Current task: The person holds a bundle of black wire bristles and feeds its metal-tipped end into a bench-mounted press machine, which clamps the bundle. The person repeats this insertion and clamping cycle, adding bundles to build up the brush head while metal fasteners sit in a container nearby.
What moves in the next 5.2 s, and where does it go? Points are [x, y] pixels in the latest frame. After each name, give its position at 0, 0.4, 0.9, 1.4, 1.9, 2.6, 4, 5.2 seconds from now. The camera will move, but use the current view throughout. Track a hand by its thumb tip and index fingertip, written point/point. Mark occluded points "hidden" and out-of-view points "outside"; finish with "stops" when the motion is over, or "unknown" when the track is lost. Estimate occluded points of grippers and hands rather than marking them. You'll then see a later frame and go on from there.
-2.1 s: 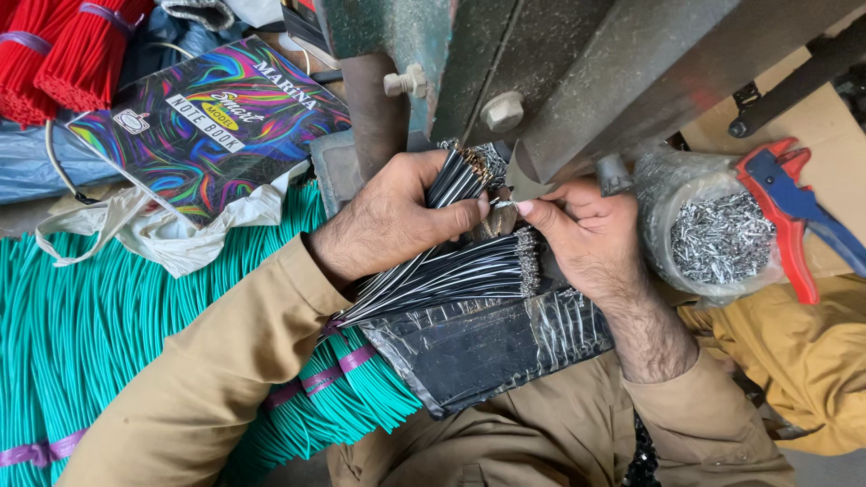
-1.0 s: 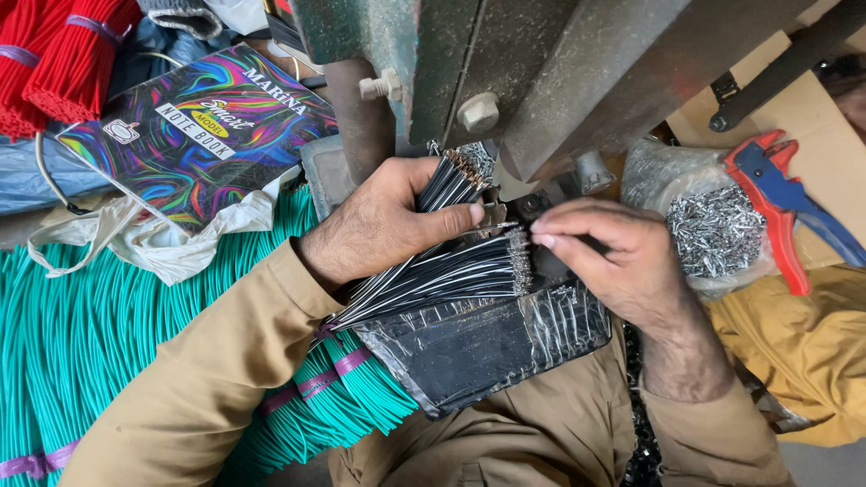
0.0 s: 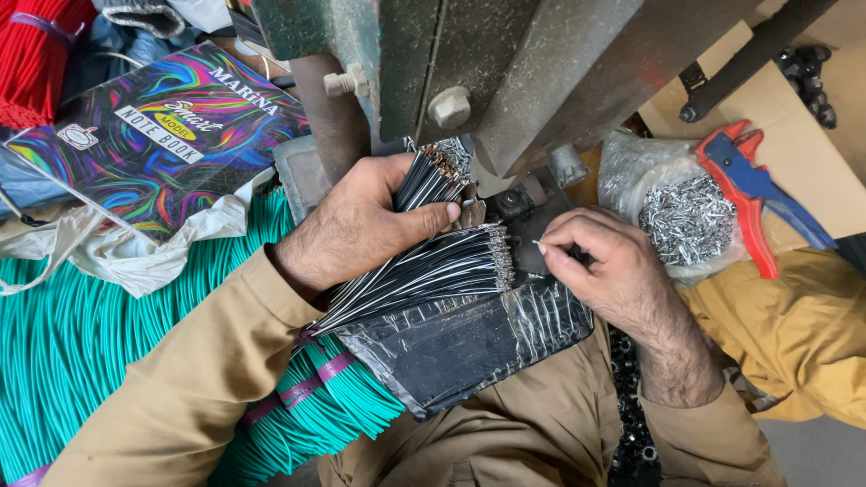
left hand: [454, 214]/[454, 208] [456, 210]/[456, 204] [449, 212]/[450, 204] [459, 226]/[450, 215] [456, 217]/[457, 201] [457, 214]/[456, 199] [459, 214]/[457, 206] [462, 240]/[453, 208]
right hand: [545, 251]/[549, 242] [524, 205]/[519, 197] [496, 202]/[491, 195] [512, 225]/[504, 212] [539, 238]/[534, 229] [498, 199]/[492, 189] [529, 206]/[524, 197] [568, 229]/[561, 216]

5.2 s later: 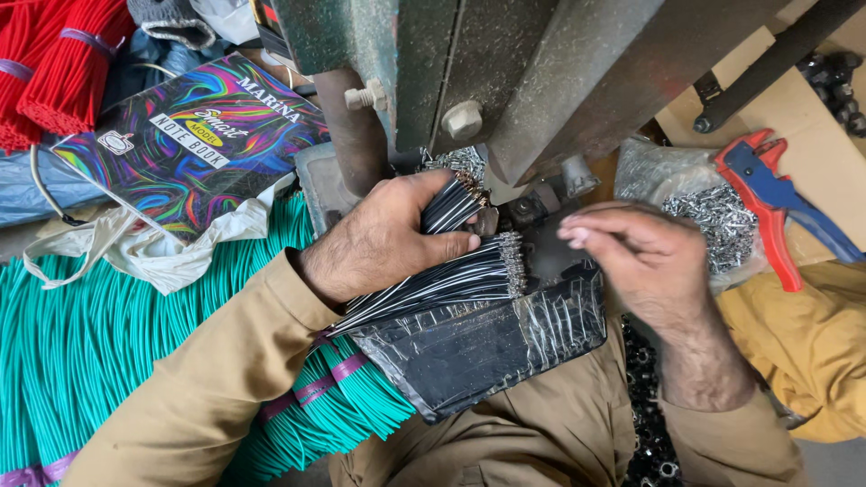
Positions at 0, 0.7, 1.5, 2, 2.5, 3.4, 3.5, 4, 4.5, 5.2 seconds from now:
handful of small metal terminals: hidden [695, 204] [564, 265] [561, 273] stops
left hand: [475, 246]/[467, 214] [470, 231]/[468, 218] [472, 229]/[471, 213] [471, 225]/[471, 218] [466, 223]/[465, 215] [469, 216]/[465, 212] [469, 216]/[464, 214] [473, 218]/[471, 210] [478, 226]/[474, 217] [469, 214]/[469, 212]
right hand: [582, 237]/[575, 224] [703, 210]/[703, 197] [589, 256]/[563, 240] [542, 211]/[544, 201] [523, 210]/[516, 202] [512, 206]/[508, 195] [512, 205]/[506, 195] [513, 214]/[508, 203] [561, 250]/[556, 234] [519, 205]/[514, 203]

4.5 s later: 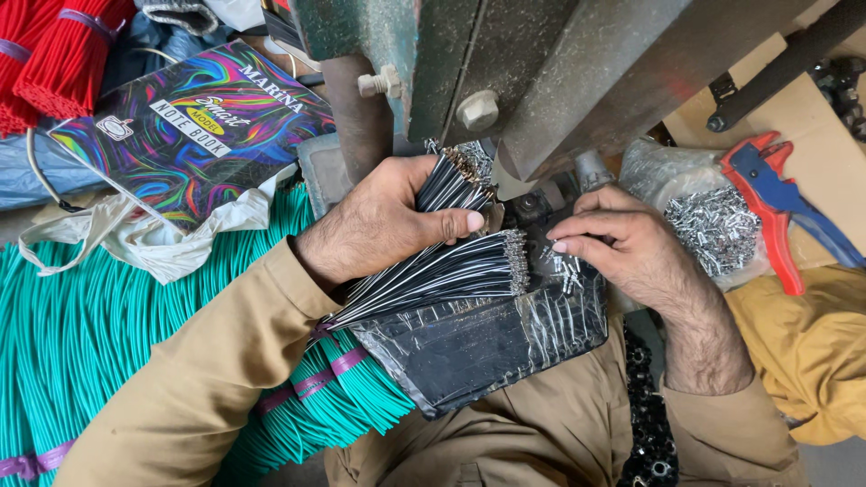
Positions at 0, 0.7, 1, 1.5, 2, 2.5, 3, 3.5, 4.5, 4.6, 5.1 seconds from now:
left hand: [481, 222]/[477, 212] [472, 209]/[472, 208] [474, 211]/[472, 212] [483, 232]/[477, 212] [478, 222]/[477, 204] [471, 213]/[466, 214] [468, 211]/[468, 210] [477, 216]/[475, 214] [467, 215]/[464, 210] stops
right hand: [563, 249]/[558, 232] [522, 202]/[517, 199] [516, 206]/[513, 197] [545, 237]/[540, 224] [561, 239]/[558, 229] [521, 204]/[519, 196] [514, 207]/[514, 203] [560, 264]/[550, 250] [522, 203]/[518, 198] [518, 203]/[515, 190] [515, 211]/[513, 204]

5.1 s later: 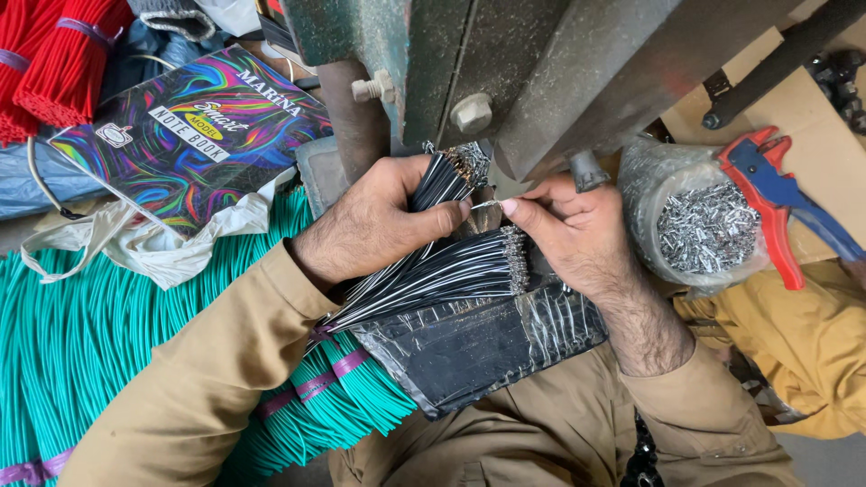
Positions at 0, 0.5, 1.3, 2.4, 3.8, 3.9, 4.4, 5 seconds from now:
left hand: [463, 216]/[461, 210] [474, 220]/[474, 214] [471, 212]/[468, 207] [471, 216]/[467, 219] [471, 212]/[462, 218] [469, 212]/[464, 214] [470, 212]/[461, 215] [477, 232]/[467, 218]
right hand: [514, 210]/[512, 203] [553, 254]/[552, 240] [517, 204]/[511, 194] [597, 249]/[589, 235] [521, 199]/[518, 192] [520, 200]/[514, 190] [510, 204]/[508, 197] [545, 231]/[538, 220]

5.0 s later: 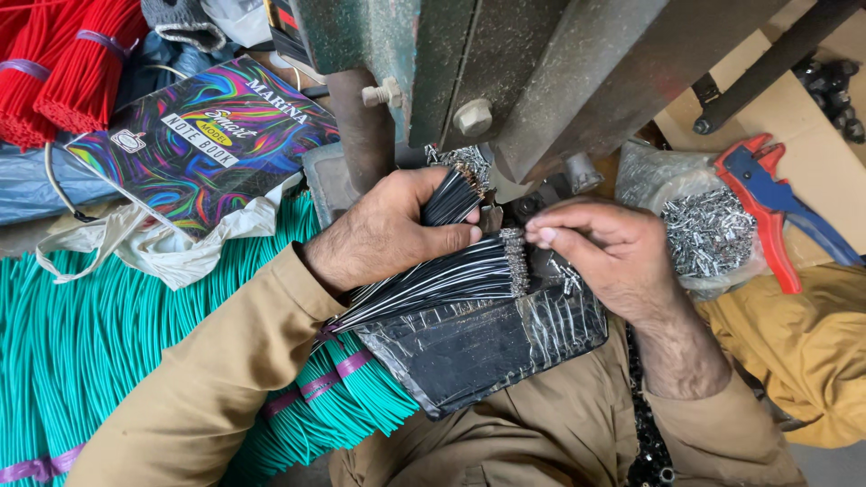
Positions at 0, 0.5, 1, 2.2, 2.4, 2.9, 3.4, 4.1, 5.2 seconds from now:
left hand: [478, 236]/[468, 223] [479, 229]/[473, 219] [474, 219]/[469, 212] stops
right hand: [545, 236]/[538, 225] [548, 240]/[544, 230] [522, 208]/[518, 203] [582, 259]/[579, 241] [576, 249]/[576, 237] [539, 206]/[530, 203] [515, 206]/[512, 196] [572, 275]/[564, 256] [582, 243]/[578, 228]

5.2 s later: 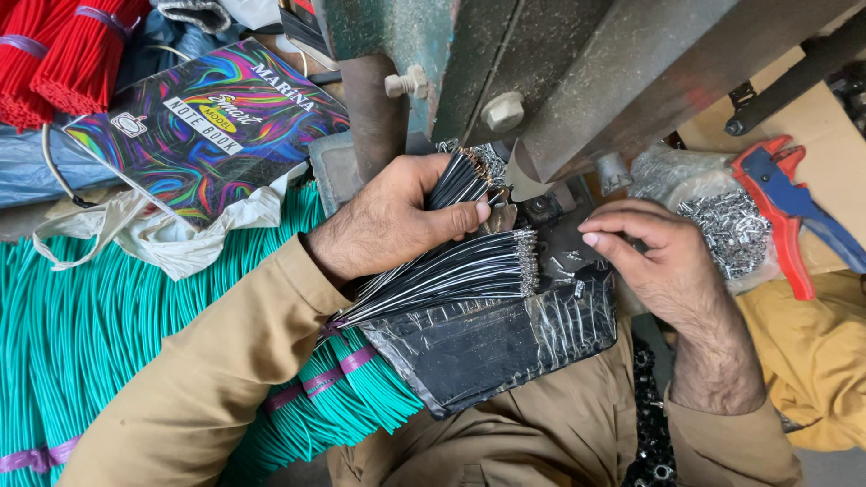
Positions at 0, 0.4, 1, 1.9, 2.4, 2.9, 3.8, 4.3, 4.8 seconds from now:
left hand: [486, 216]/[480, 214] [484, 216]/[480, 213] [481, 213]/[478, 206] [490, 233]/[479, 219] [487, 219]/[480, 214] [484, 214]/[483, 205] stops
right hand: [590, 242]/[586, 227] [583, 258]/[583, 244] [537, 207]/[535, 203] [554, 239]/[546, 226] [574, 242]/[572, 233] [534, 208]/[530, 203] [554, 242]/[551, 230] [573, 221]/[570, 217] [528, 204]/[528, 197]

